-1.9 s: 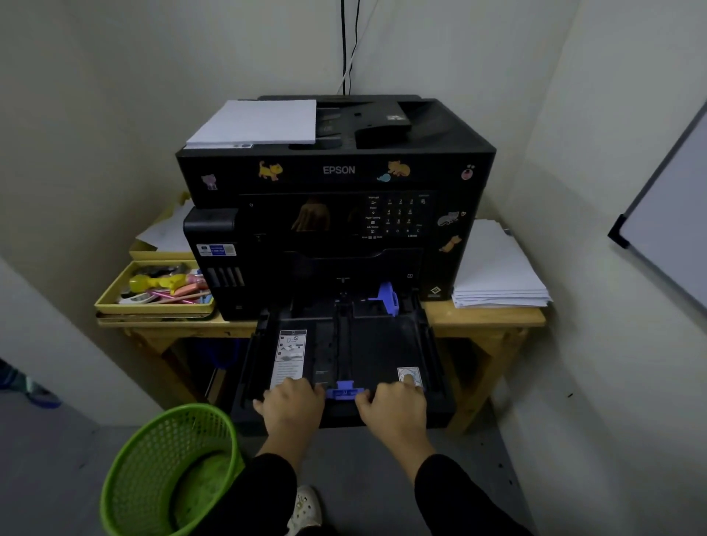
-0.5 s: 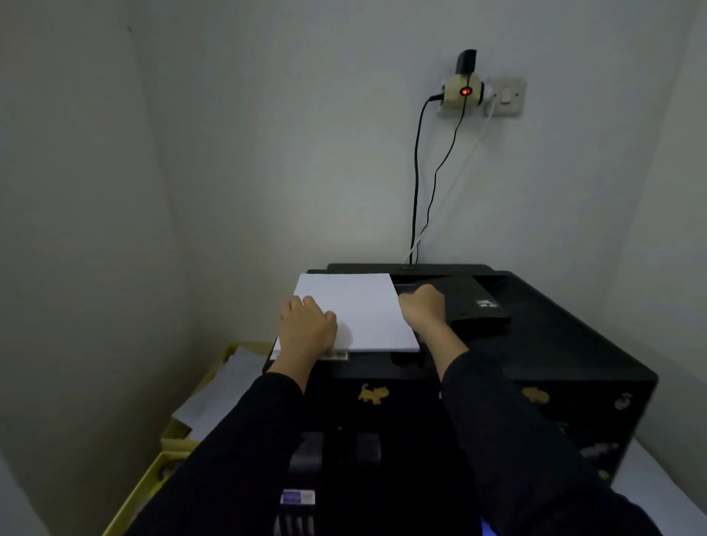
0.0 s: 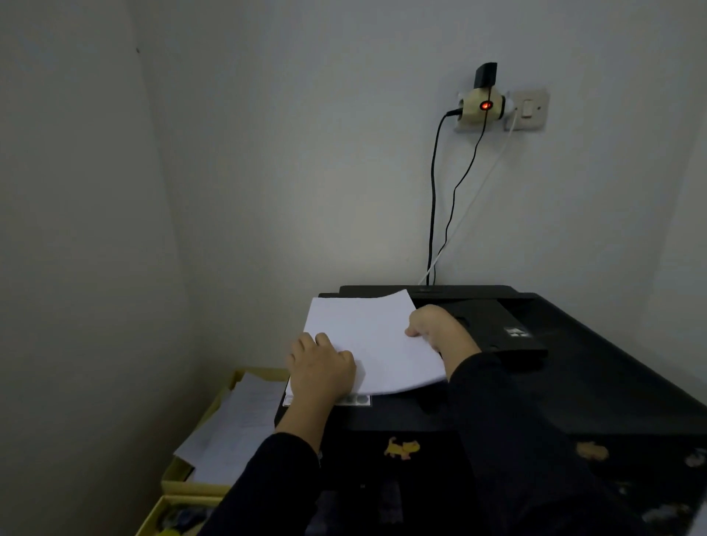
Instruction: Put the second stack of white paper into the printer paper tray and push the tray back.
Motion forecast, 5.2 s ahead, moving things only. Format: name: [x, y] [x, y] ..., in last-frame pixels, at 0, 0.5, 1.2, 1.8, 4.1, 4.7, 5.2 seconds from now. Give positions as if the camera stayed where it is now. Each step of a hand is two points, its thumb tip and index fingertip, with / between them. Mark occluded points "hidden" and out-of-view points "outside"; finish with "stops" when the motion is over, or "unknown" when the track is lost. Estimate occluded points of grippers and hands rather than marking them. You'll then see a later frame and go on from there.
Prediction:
stack of white paper: [367, 343] [379, 313] [368, 259] [391, 269] outside outside outside
left hand: [336, 349]/[322, 345] [334, 303]/[321, 308] [317, 290]/[309, 289] [332, 283]/[320, 286] outside outside outside
right hand: [408, 330]/[410, 326] [433, 291]/[434, 287] [418, 285]/[428, 271] [449, 281]/[445, 279] outside outside outside

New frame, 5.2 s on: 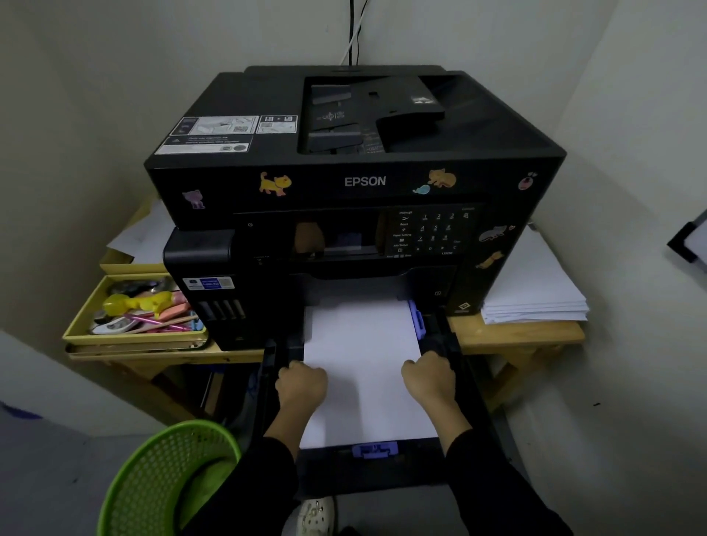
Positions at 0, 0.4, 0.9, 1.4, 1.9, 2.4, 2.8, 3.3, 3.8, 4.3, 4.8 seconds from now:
black printer paper tray: [370, 427] [370, 427] [370, 427] [370, 427] [370, 427] [373, 422] [375, 424] [370, 396] [369, 373] [362, 353] [364, 354]
left hand: [311, 373]/[295, 369] [343, 448]/[320, 363] [348, 436]/[314, 359] [345, 443]/[316, 365] [344, 437]/[313, 363] [366, 504]/[346, 399] [350, 476]/[353, 403] [347, 429]/[349, 370] [348, 405]/[350, 350] [356, 374]/[319, 322] [335, 339]/[298, 385]
right hand: [410, 362]/[421, 363] [406, 445]/[401, 360] [407, 425]/[410, 354] [406, 443]/[399, 365] [403, 428]/[409, 353] [388, 504]/[393, 392] [408, 467]/[395, 401] [397, 424]/[389, 368] [393, 392]/[387, 346] [390, 383]/[399, 329] [421, 344]/[456, 373]

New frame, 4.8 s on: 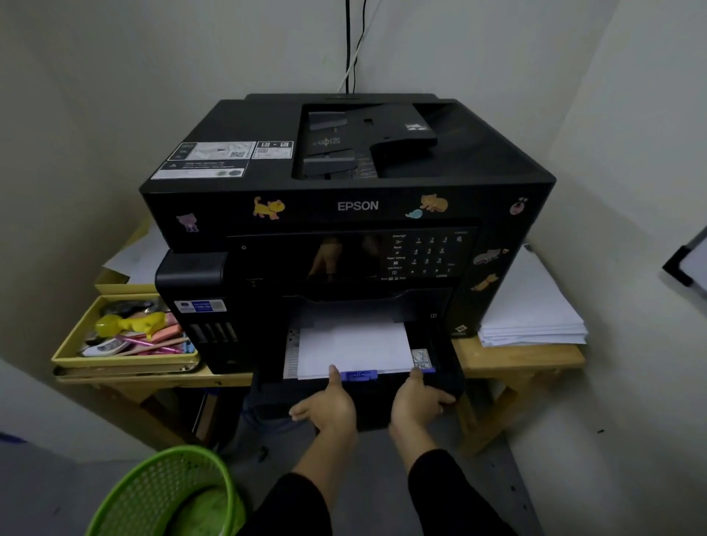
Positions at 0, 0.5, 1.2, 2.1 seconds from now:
black printer paper tray: [358, 379] [359, 332] [358, 320] [359, 323]
left hand: [329, 363]/[290, 411] [303, 303]/[318, 320] [306, 298]/[315, 320] [340, 314]/[332, 342]
right hand: [416, 368]/[452, 399] [421, 301]/[415, 326] [416, 292]/[414, 314] [412, 307]/[434, 312]

